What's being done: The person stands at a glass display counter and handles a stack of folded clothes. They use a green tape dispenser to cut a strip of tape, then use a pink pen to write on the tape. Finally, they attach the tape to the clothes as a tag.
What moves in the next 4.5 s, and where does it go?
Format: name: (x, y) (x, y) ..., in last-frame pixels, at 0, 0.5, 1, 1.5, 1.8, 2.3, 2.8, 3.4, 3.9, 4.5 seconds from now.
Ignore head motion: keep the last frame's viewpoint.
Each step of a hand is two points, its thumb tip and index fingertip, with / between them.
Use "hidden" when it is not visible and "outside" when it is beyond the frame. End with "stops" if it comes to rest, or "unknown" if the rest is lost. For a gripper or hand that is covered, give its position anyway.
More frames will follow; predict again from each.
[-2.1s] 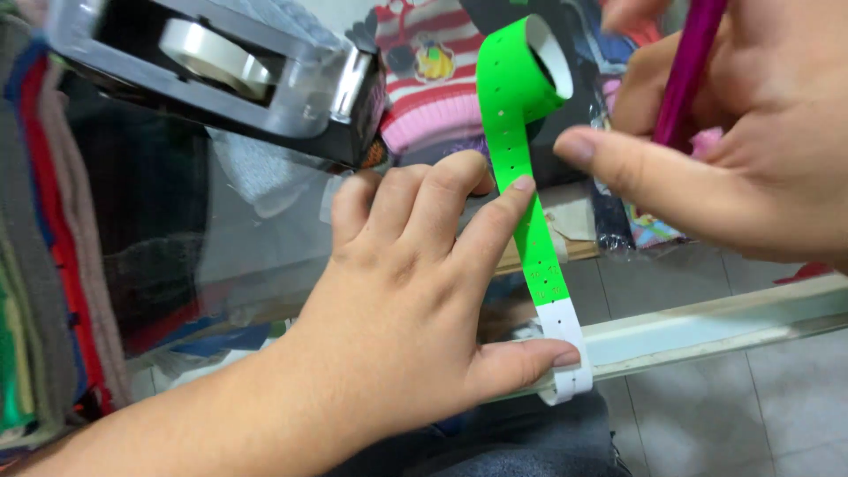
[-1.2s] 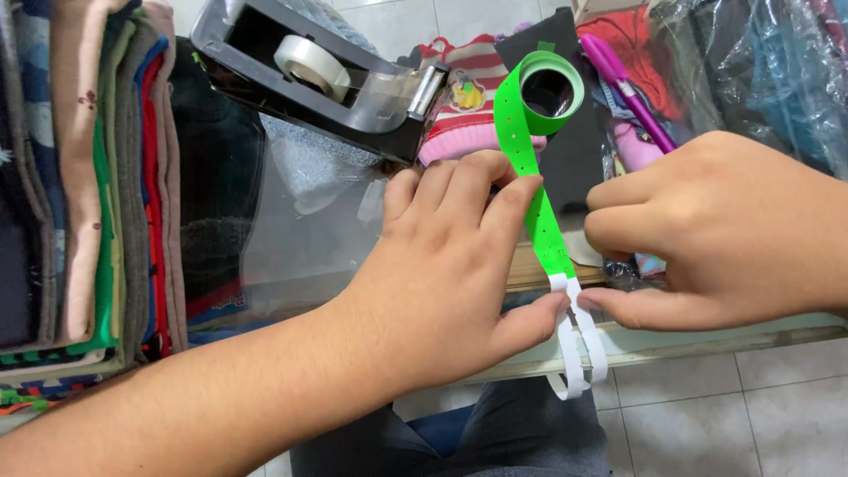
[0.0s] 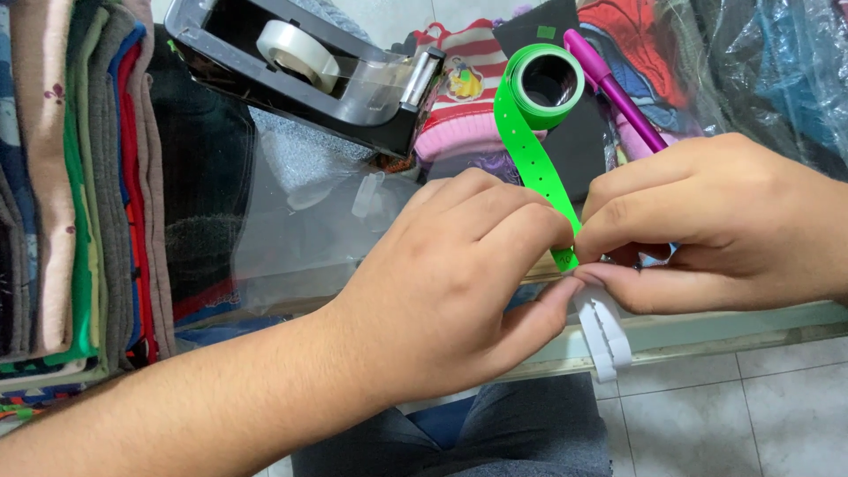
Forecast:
small green label: (566, 260) (573, 257) (576, 242) (581, 251) (593, 245) (579, 248) (573, 246) (546, 256) (539, 279) hidden
left hand: (584, 280)/(552, 250) (566, 274)/(552, 261) (561, 261)/(557, 253) (568, 258)/(559, 254) (568, 242)/(563, 256) (554, 234)/(557, 270) (562, 238)/(551, 262) (528, 276)/(522, 286) (519, 302)/(512, 292) (496, 314)/(496, 305)
right hand: (583, 272)/(585, 264) (580, 277)/(591, 265) (586, 271)/(584, 268) (593, 247)/(593, 247) (613, 249)/(602, 230) (635, 275)/(594, 250) (631, 268)/(594, 249) (576, 186)/(573, 150) (433, 63)/(462, 74) (373, 21)/(405, 88)

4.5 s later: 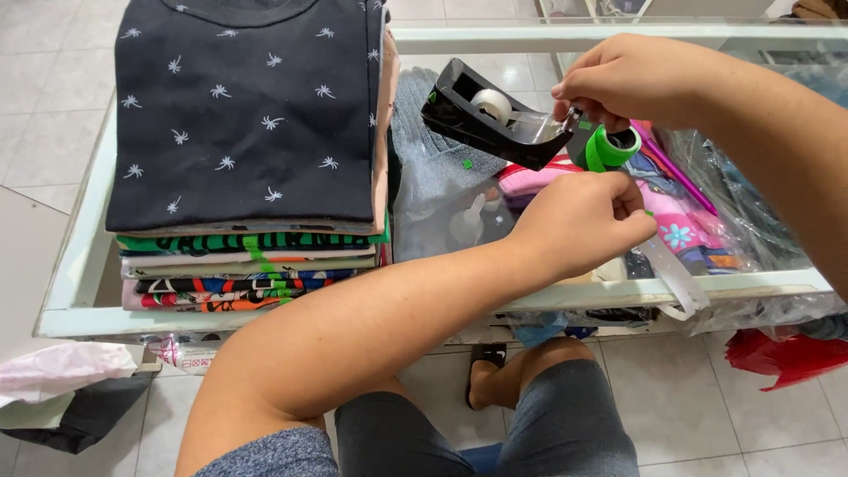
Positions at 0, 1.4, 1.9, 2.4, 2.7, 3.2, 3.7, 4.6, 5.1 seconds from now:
piece of clear tape: hidden (585, 119) (586, 120) (585, 121) (582, 128) (576, 132) (675, 170) (657, 183) (661, 181)
left hand: (642, 221)/(630, 230) (635, 217)/(619, 225) (632, 218)/(617, 223) (631, 211)/(613, 219) (629, 212)/(613, 221) (630, 212)/(611, 222) (644, 199)/(642, 206) (650, 194)/(653, 188) (653, 191)/(658, 184)
right hand: (557, 90)/(563, 125) (595, 116)/(607, 145) (598, 121)/(612, 147) (597, 128)/(621, 152) (594, 137)/(605, 156) (586, 147)/(594, 161) (684, 175)/(684, 176) (672, 186)/(670, 183) (672, 185)/(671, 181)

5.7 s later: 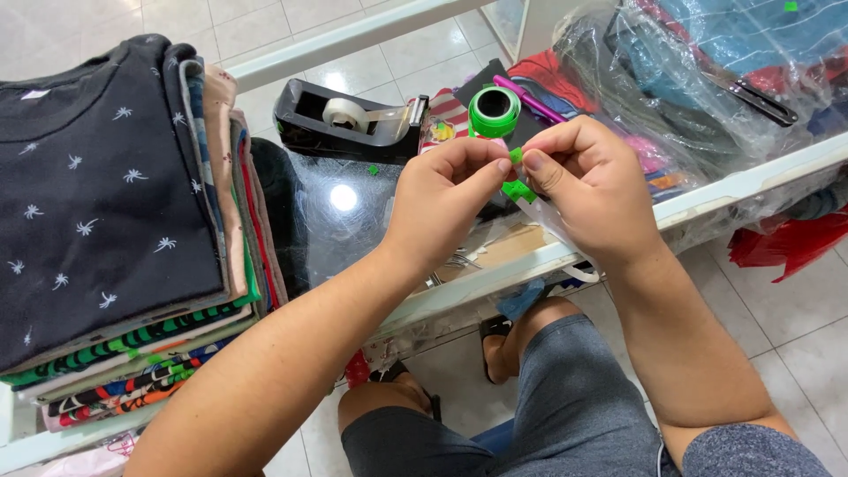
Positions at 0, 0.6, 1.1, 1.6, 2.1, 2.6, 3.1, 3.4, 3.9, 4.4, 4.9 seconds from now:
small green label: (515, 155) (516, 156) (516, 157) (516, 156) (517, 157) (516, 159) (515, 156) (516, 150) (317, 268) (33, 438) (23, 371)
piece of clear tape: (511, 148) (512, 148) (512, 149) (513, 147) (513, 148) (513, 149) (509, 147) (512, 143) (309, 259) (13, 429) (3, 361)
left hand: (503, 165)/(512, 154) (506, 163)/(512, 153) (505, 164)/(512, 156) (506, 164)/(512, 154) (506, 165)/(512, 155) (510, 165)/(513, 157) (510, 162)/(513, 160) (509, 149)/(511, 152) (504, 233)/(504, 228) (16, 451)/(46, 456) (7, 377)/(28, 392)
right hand: (524, 149)/(527, 147) (525, 149)/(525, 146) (522, 151)/(524, 146) (522, 150)/(524, 146) (522, 150)/(524, 146) (521, 154)/(523, 149) (520, 153)/(525, 150) (537, 144)/(531, 158) (529, 151)/(535, 152) (284, 242)/(326, 243) (86, 346)/(66, 330)

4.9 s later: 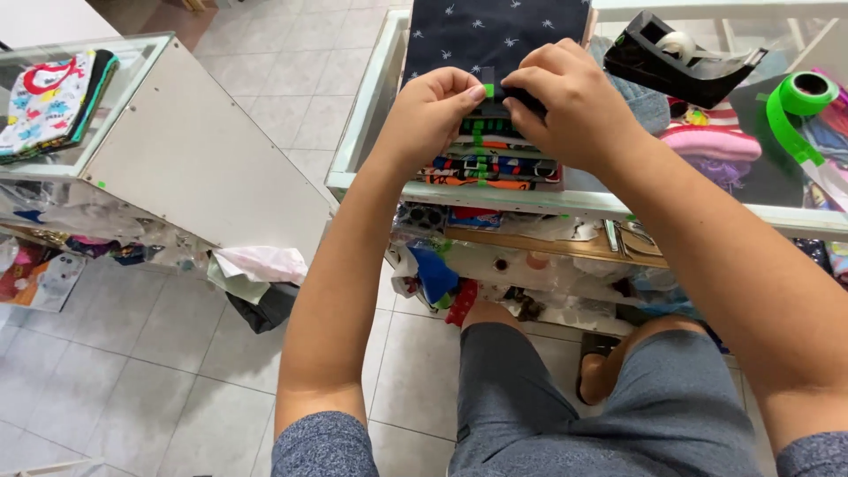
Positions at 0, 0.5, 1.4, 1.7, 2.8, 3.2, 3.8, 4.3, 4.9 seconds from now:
small green label: (489, 90) (495, 102) (493, 106) (493, 104) (484, 109) (484, 112) (481, 98) hidden hidden
piece of clear tape: (488, 78) (496, 91) (497, 113) (496, 113) (487, 115) (488, 118) (484, 103) hidden hidden
left hand: (481, 89)/(478, 105) (490, 97)/(484, 114) (493, 102)/(486, 118) (493, 99)/(484, 115) (487, 102)/(478, 115) (484, 105)/(467, 115) (470, 94)/(484, 81) (479, 83)/(491, 76) (477, 74)/(492, 72)
right hand: (507, 99)/(507, 83) (513, 102)/(514, 93) (513, 107)/(500, 92) (513, 106)/(500, 89) (517, 108)/(492, 98) (513, 107)/(491, 101) (504, 110)/(491, 83) stops

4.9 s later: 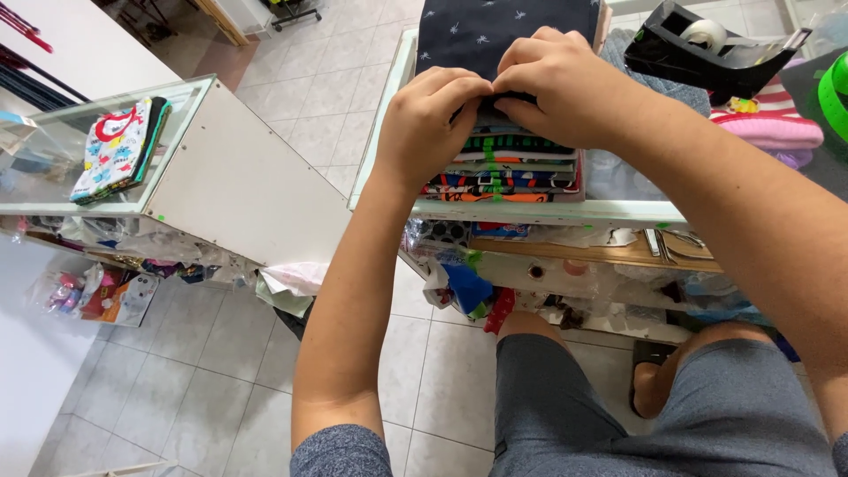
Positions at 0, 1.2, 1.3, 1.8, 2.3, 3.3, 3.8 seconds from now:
small green label: hidden (490, 81) (491, 81) (487, 87) (486, 95) (484, 110) (484, 110)
left hand: (474, 93)/(488, 90) (485, 97)/(489, 86) (483, 97)/(491, 86) (497, 100)/(490, 100) (496, 98)/(491, 96) (506, 148)/(500, 104) outside
right hand: (499, 104)/(495, 97) (503, 78)/(495, 86) (504, 75)/(496, 85) (500, 83)/(491, 91) (500, 100)/(499, 96) (769, 254)/(776, 225) outside

